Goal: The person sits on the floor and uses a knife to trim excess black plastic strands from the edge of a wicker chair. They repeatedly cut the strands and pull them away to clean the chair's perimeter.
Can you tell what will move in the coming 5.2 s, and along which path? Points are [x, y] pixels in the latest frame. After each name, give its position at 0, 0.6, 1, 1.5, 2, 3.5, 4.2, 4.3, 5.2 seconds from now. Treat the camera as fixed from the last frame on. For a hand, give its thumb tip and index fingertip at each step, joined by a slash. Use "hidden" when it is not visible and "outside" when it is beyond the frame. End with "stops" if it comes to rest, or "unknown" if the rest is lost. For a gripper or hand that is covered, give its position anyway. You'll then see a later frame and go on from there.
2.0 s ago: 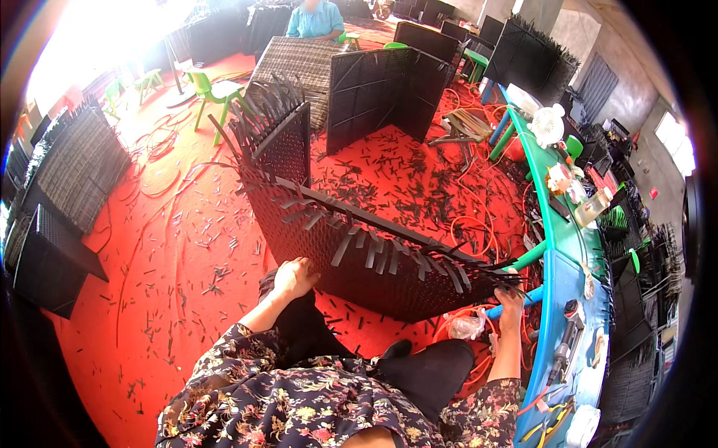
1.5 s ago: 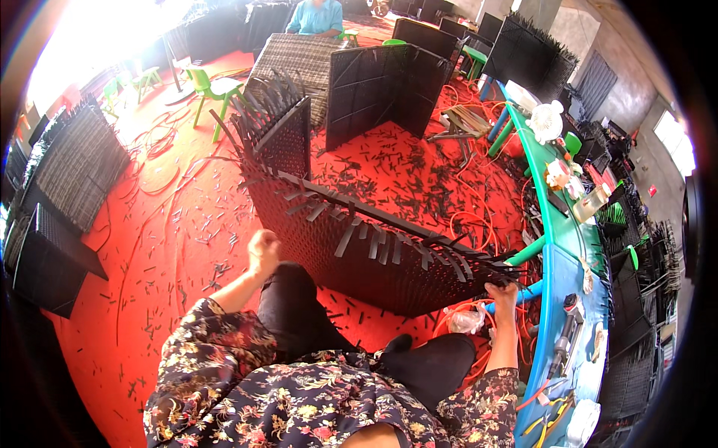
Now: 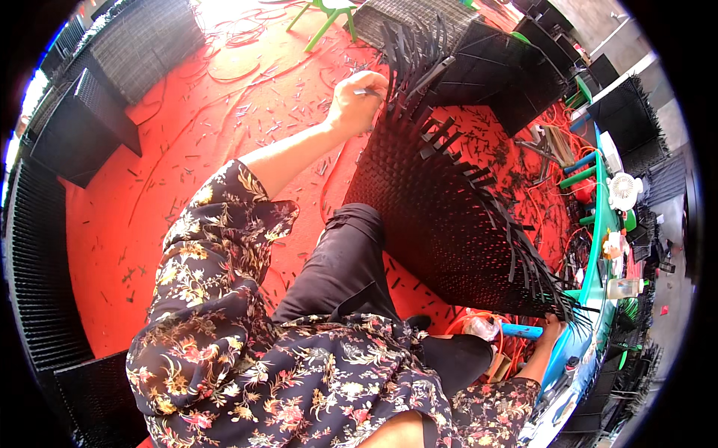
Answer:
black wicker chair frame: [443, 207] [455, 213] [450, 214] [448, 218] [447, 219] [456, 210] [472, 218] [475, 216] [479, 216]
left hand: [382, 92]/[385, 86] [406, 115]/[402, 121] [391, 116]/[397, 119] [388, 130]/[392, 128] [382, 129]/[383, 131] [400, 120]/[401, 128] [415, 132]/[408, 141] [414, 134]/[406, 141] [417, 143]/[416, 147]
right hand: [550, 314]/[557, 309] [556, 319]/[561, 313] [557, 320]/[561, 315] [554, 323]/[560, 320] [556, 325]/[560, 321] [400, 172]/[410, 135] [402, 177]/[415, 138] [398, 176]/[411, 143] [406, 191]/[419, 148]

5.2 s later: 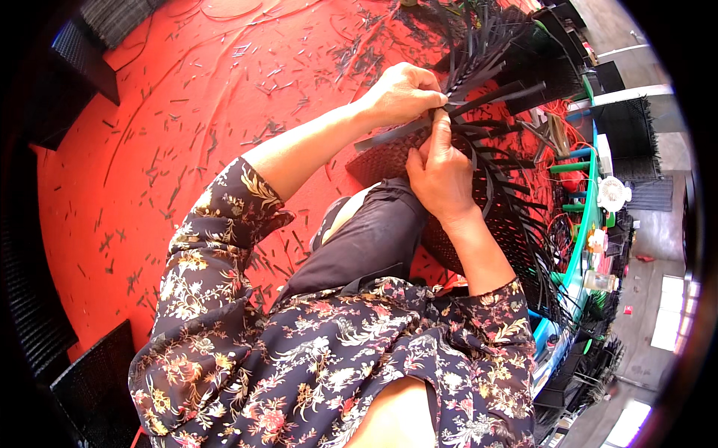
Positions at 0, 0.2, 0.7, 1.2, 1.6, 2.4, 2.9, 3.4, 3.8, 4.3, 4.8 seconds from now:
black wicker chair frame: [477, 185] [479, 182] [482, 176] [479, 174] [470, 172] [403, 117] [366, 104] [352, 111] [355, 105] [357, 116] [346, 108]
left hand: [440, 100]/[436, 104] [440, 100]/[440, 96] [453, 79]/[451, 80] [451, 75]/[450, 75] [440, 62]/[440, 61] [288, 68]/[278, 74] [404, 253]/[410, 242] [420, 304]/[428, 301] [449, 296]/[464, 296] [490, 261]/[513, 259] [473, 246]/[490, 236]
right hand: [419, 149]/[444, 106] [425, 142]/[454, 101] [443, 143]/[469, 100] [441, 135]/[469, 93] [430, 126]/[450, 87] [511, 261]/[525, 260] [492, 229]/[501, 227] [486, 256]/[503, 251] [497, 261]/[498, 254] stops

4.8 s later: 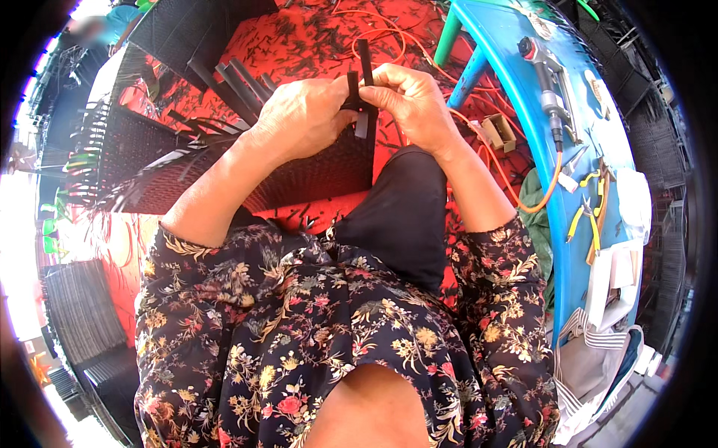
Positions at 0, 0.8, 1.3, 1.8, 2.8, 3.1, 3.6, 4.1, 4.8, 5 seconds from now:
black wicker chair frame: [241, 159] [239, 163] [241, 169] [234, 159] [249, 173] [251, 176] stops
left hand: [348, 116]/[344, 93] [358, 131]/[341, 111] [360, 134]/[339, 119] [359, 108]/[340, 112] [374, 129]/[352, 126] [376, 130]/[355, 130] [376, 132]/[355, 133] [378, 129]/[356, 132] [379, 126]/[358, 127] [380, 124]/[359, 124]
right hand: [359, 94]/[364, 94] [372, 83]/[374, 90] [369, 87]/[371, 94] [403, 124]/[396, 124] [399, 129]/[413, 117] [406, 146]/[411, 133] [419, 150]/[414, 142] [422, 146]/[416, 137] [414, 140]/[411, 139] [409, 134]/[407, 133]

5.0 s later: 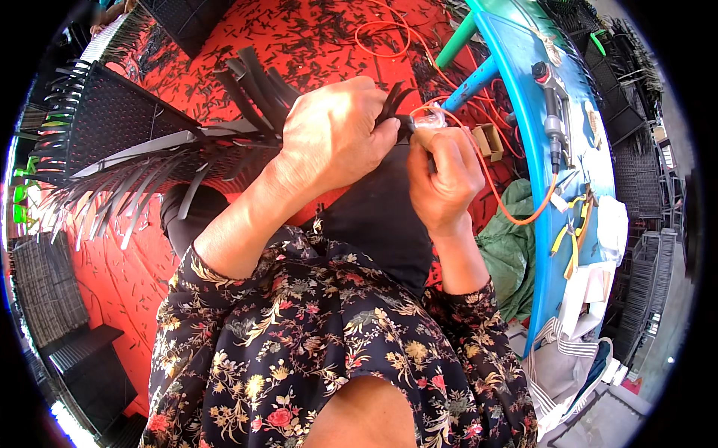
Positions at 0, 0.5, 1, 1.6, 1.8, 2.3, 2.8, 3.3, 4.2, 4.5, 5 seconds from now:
black wicker chair frame: [230, 155] [229, 156] [228, 161] [230, 160] [219, 162] [175, 173] [176, 169] [184, 164] [219, 136] [188, 142] [185, 174]
left hand: [391, 126]/[368, 122] [392, 123]/[374, 118] [390, 129]/[370, 125] [383, 130]/[364, 123] [383, 131]/[363, 125] [398, 123]/[384, 116] [403, 118]/[391, 109] [397, 110]/[385, 99] [383, 103]/[371, 99] [383, 104]/[370, 97] [400, 106]/[389, 91]
right hand: [418, 141]/[419, 142] [413, 149]/[429, 144] [436, 107]/[430, 108] [402, 65]/[399, 76] [393, 62]/[389, 70] [413, 124]/[418, 109] [414, 116]/[415, 106] [410, 113]/[413, 107] [427, 150]/[434, 144] [485, 185]/[488, 177] [494, 60]/[494, 9]

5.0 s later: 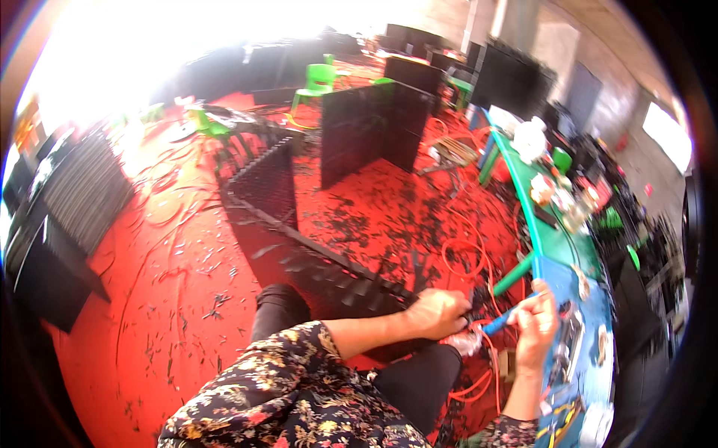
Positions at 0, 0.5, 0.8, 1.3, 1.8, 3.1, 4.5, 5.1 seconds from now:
black wicker chair frame: [314, 282] [300, 261] [310, 278] [370, 303] [367, 306] [386, 295] [383, 298] [376, 305]
left hand: [464, 322]/[462, 311] [461, 320]/[459, 311] [466, 327]/[461, 320] [458, 323]/[457, 318] [455, 319]/[446, 312] [476, 293]/[473, 290] [471, 302]/[468, 297] [463, 314]/[462, 309]
right hand: [522, 311]/[535, 282] [473, 157]/[473, 109] [479, 193]/[482, 150] [512, 407]/[522, 397] [551, 438]/[557, 434] [462, 310]/[467, 300] [458, 318]/[459, 310] [449, 327]/[453, 318]

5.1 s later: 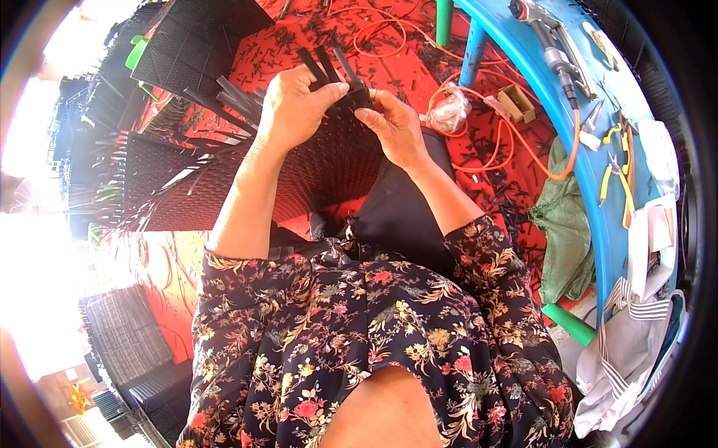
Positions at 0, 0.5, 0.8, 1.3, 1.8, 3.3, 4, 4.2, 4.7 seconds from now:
black wicker chair frame: [247, 170] [245, 172] [242, 174] [239, 175] [239, 180] [234, 181] [230, 180] [230, 181] [241, 179]
left hand: [341, 86]/[341, 83] [343, 94]/[342, 89] [342, 92]/[341, 88] [345, 99]/[342, 92] [352, 104]/[335, 98] [346, 96]/[338, 90] [339, 110]/[339, 102] [336, 112]/[336, 100] [399, 184]/[409, 170]
right hand: [356, 112]/[358, 100] [369, 91]/[366, 76] [346, 64]/[344, 52] [344, 72]/[343, 61] [344, 84]/[349, 64] [364, 107]/[363, 79] [361, 105]/[361, 68] [360, 104]/[360, 69] [370, 120]/[383, 82]

